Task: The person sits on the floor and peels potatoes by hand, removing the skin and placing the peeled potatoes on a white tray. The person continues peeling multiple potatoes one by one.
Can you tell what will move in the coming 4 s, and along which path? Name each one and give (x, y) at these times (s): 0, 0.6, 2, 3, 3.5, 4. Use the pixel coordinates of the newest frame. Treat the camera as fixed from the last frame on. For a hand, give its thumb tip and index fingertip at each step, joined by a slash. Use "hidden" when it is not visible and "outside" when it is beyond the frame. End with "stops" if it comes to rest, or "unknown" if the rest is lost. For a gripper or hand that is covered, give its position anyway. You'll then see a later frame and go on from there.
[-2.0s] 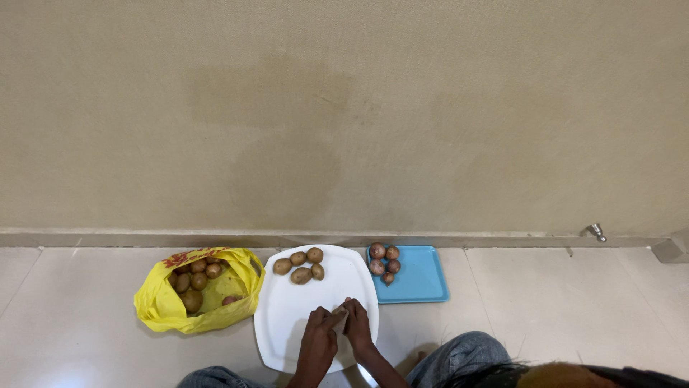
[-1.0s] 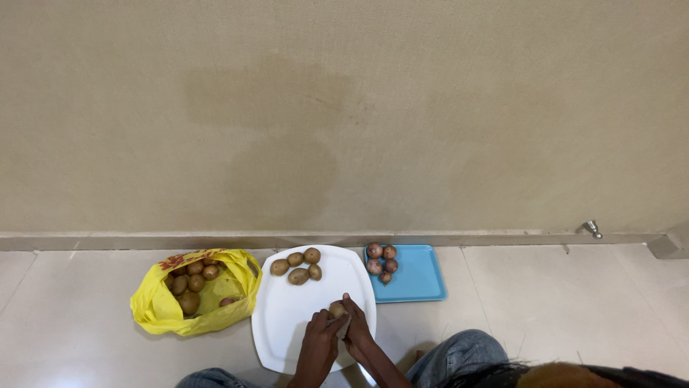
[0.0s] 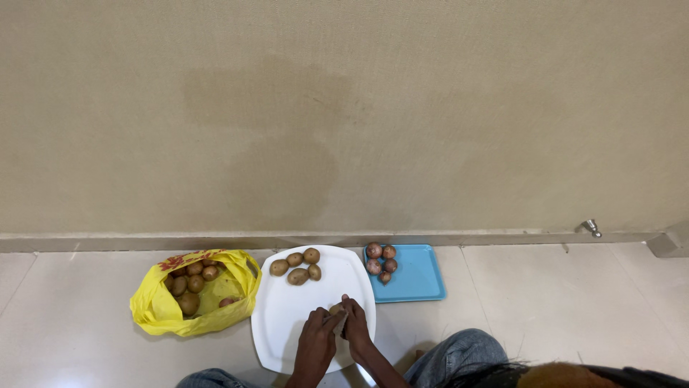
small brown potato: (337, 311) (334, 320) (331, 299) (332, 296) (328, 300) (329, 301)
small kitchen knife: (338, 320) (326, 313) (336, 308) (330, 298) (322, 296) (324, 298)
left hand: (328, 333)/(342, 312) (320, 322)/(328, 306) (326, 317)/(338, 296) (323, 308)/(337, 286) (315, 308)/(324, 286) (316, 311)/(325, 288)
right hand: (345, 297)/(339, 311) (341, 298)/(338, 304) (344, 293)/(330, 303) (339, 287)/(327, 292) stops

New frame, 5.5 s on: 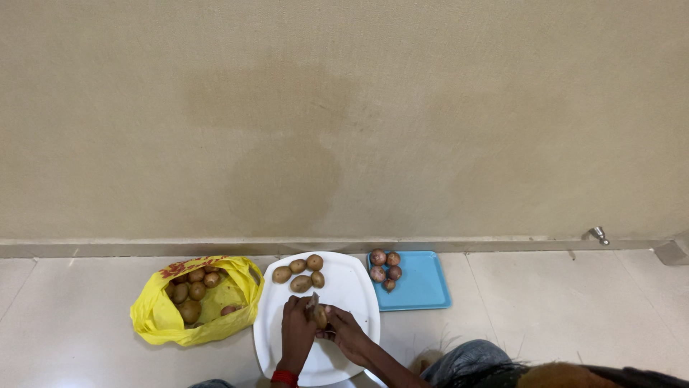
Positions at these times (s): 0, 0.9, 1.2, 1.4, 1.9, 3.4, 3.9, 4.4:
small brown potato: (320, 316) (332, 309) (337, 302) (333, 306) (332, 310) (326, 308) (321, 310) (329, 306)
small kitchen knife: (312, 304) (331, 309) (339, 316) (325, 304) (326, 307) (318, 303) (315, 306) (321, 308)
left hand: (314, 317)/(314, 301) (322, 321)/(332, 298) (330, 326)/(343, 303) (316, 316)/(326, 297) (320, 317)/(329, 298) (311, 314)/(318, 292) stops
right hand: (330, 307)/(316, 310) (340, 299)/(326, 306) (347, 295)/(333, 299) (342, 297)/(327, 299) (342, 299)/(326, 305) (330, 303)/(325, 296) (328, 306)/(320, 299) (338, 298)/(325, 295)

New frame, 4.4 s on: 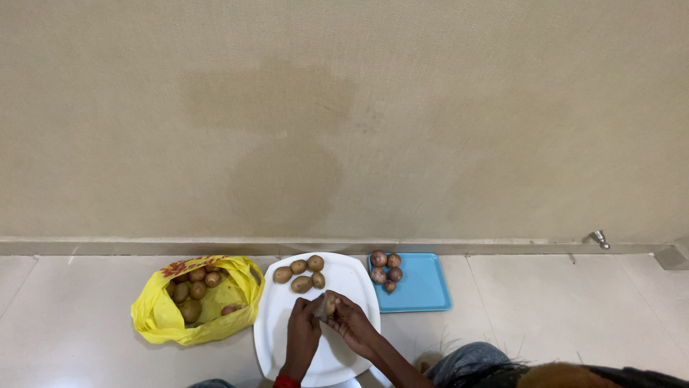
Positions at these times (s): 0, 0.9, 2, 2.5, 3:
small brown potato: (328, 306) (333, 310) (338, 311) stops
small kitchen knife: (321, 308) (323, 309) (337, 318) stops
left hand: (314, 318)/(322, 296) (316, 317)/(327, 295) (330, 327)/(344, 306) (326, 328)/(340, 305) (324, 327)/(337, 303)
right hand: (338, 299)/(325, 296) (343, 300)/(328, 303) (349, 301)/(336, 309) stops

